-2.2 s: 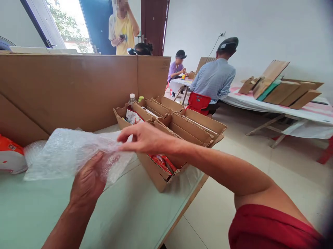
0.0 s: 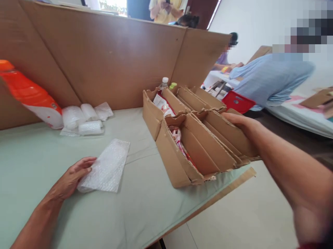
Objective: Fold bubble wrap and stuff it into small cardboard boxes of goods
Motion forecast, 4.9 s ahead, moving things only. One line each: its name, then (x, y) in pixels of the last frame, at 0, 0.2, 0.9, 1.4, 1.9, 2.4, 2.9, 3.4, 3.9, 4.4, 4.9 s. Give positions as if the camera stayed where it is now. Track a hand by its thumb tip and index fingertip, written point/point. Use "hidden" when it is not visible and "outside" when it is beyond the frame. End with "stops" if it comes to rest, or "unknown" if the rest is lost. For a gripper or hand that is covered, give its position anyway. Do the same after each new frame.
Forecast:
bubble wrap sheet: (107, 168) (109, 168) (105, 167) (95, 167) (94, 168) (89, 106) (88, 111) stops
small cardboard box of red snack packets: (191, 152) (191, 152) (191, 152) (191, 152) (191, 152) (191, 152) (191, 152) (173, 166) (54, 212) (79, 180) (20, 156)
left hand: (94, 167)/(96, 160) (95, 168)/(98, 164) (91, 165)/(96, 162) (77, 163)/(88, 157) (70, 168)/(80, 167) (70, 159)/(83, 154) (66, 162)/(83, 156) (60, 176)/(74, 166) outside (32, 220)/(40, 201) (12, 181)/(4, 179)

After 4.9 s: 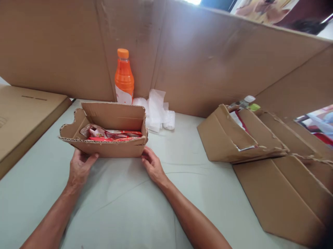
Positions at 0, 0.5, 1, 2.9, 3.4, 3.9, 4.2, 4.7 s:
bubble wrap sheet: (156, 108) (156, 108) (156, 108) (156, 108) (156, 160) (157, 179) (154, 175) (154, 193)
left hand: (99, 152)/(91, 145) (99, 154)/(89, 150) (94, 156)/(86, 150) unknown
right hand: (143, 159)/(139, 146) (141, 160)/(140, 146) (165, 133)/(159, 129) (172, 206)/(164, 194) (161, 192)/(153, 190) (176, 210)/(171, 199) (160, 205)/(153, 198) (162, 216)/(158, 203)

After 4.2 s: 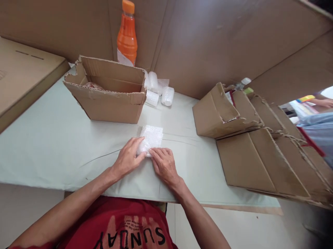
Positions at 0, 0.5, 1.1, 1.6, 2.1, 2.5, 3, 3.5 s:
bubble wrap sheet: (151, 140) (150, 151) (145, 156) (150, 138) (122, 72) (121, 89) (118, 91) (119, 86)
left hand: (144, 152)/(146, 140) (141, 151)/(146, 144) (144, 159)/(140, 142) (130, 147)/(130, 127) (120, 133)/(126, 125) (121, 134)/(128, 127) (121, 134)/(128, 128) (88, 113)/(75, 97)
right hand: (154, 157)/(148, 152) (155, 163)/(152, 155) (151, 162)/(148, 156) (154, 141)/(152, 137) (122, 61)/(124, 64) (129, 89)/(131, 91) (126, 92)/(119, 93) (157, 94)/(156, 93)

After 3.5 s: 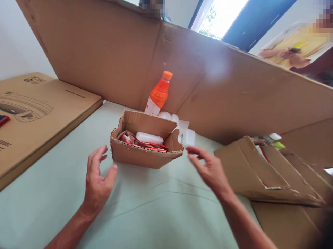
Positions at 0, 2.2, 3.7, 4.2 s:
small cardboard box of red snack packets: (147, 142) (49, 91) (101, 100) (101, 100)
left hand: (115, 164)/(106, 147) (61, 111)/(25, 94) (181, 238)/(187, 213) outside
right hand: (189, 153)/(186, 149) (123, 164)/(121, 151) (214, 220)/(204, 210) (269, 182)/(267, 180)

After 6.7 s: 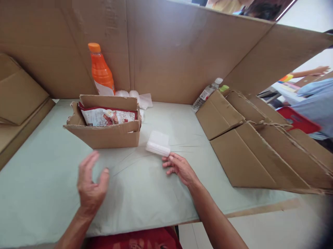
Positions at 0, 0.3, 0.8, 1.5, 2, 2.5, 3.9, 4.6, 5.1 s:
small rolled bubble wrap piece: (158, 145) (158, 148) (154, 155) (154, 155) (154, 155) (156, 148) (158, 166) (152, 174) (152, 173)
small cardboard box of white and blue snack bags: (107, 123) (107, 123) (107, 123) (107, 123) (117, 111) stops
left hand: (106, 167)/(99, 152) (137, 175)/(141, 162) (129, 170)/(128, 158) (109, 164)/(107, 152) (104, 127)/(91, 118) (118, 160)/(119, 151) (142, 191)/(151, 176) (143, 198)/(152, 184) (144, 193)/(150, 178)
right hand: (168, 157)/(165, 156) (166, 154)/(165, 156) (177, 174)/(169, 174) (164, 144)/(160, 139) (138, 126)/(137, 120) (162, 156)/(161, 151) (160, 189)/(154, 186) (159, 195)/(153, 188) (159, 192)/(155, 184)

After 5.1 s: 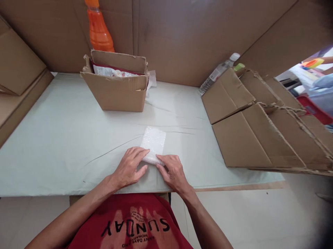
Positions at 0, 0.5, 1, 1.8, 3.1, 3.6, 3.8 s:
small rolled bubble wrap piece: (153, 146) (149, 148) (145, 160) (176, 143) (141, 130) stops
small cardboard box of white and blue snack bags: (118, 82) (118, 82) (118, 82) (123, 83) (131, 127) (149, 125) (151, 126)
left hand: (144, 163)/(151, 151) (140, 156)/(139, 143) (145, 160)/(136, 143) (110, 90)/(115, 92) (98, 146)/(86, 130) (118, 150)/(110, 134) (123, 157)/(104, 128)
right hand: (158, 164)/(155, 157) (157, 162)/(154, 155) (156, 165)/(159, 148) (180, 145)/(181, 143) (166, 143)/(167, 132) (163, 136)/(165, 133) (163, 140)/(166, 135)

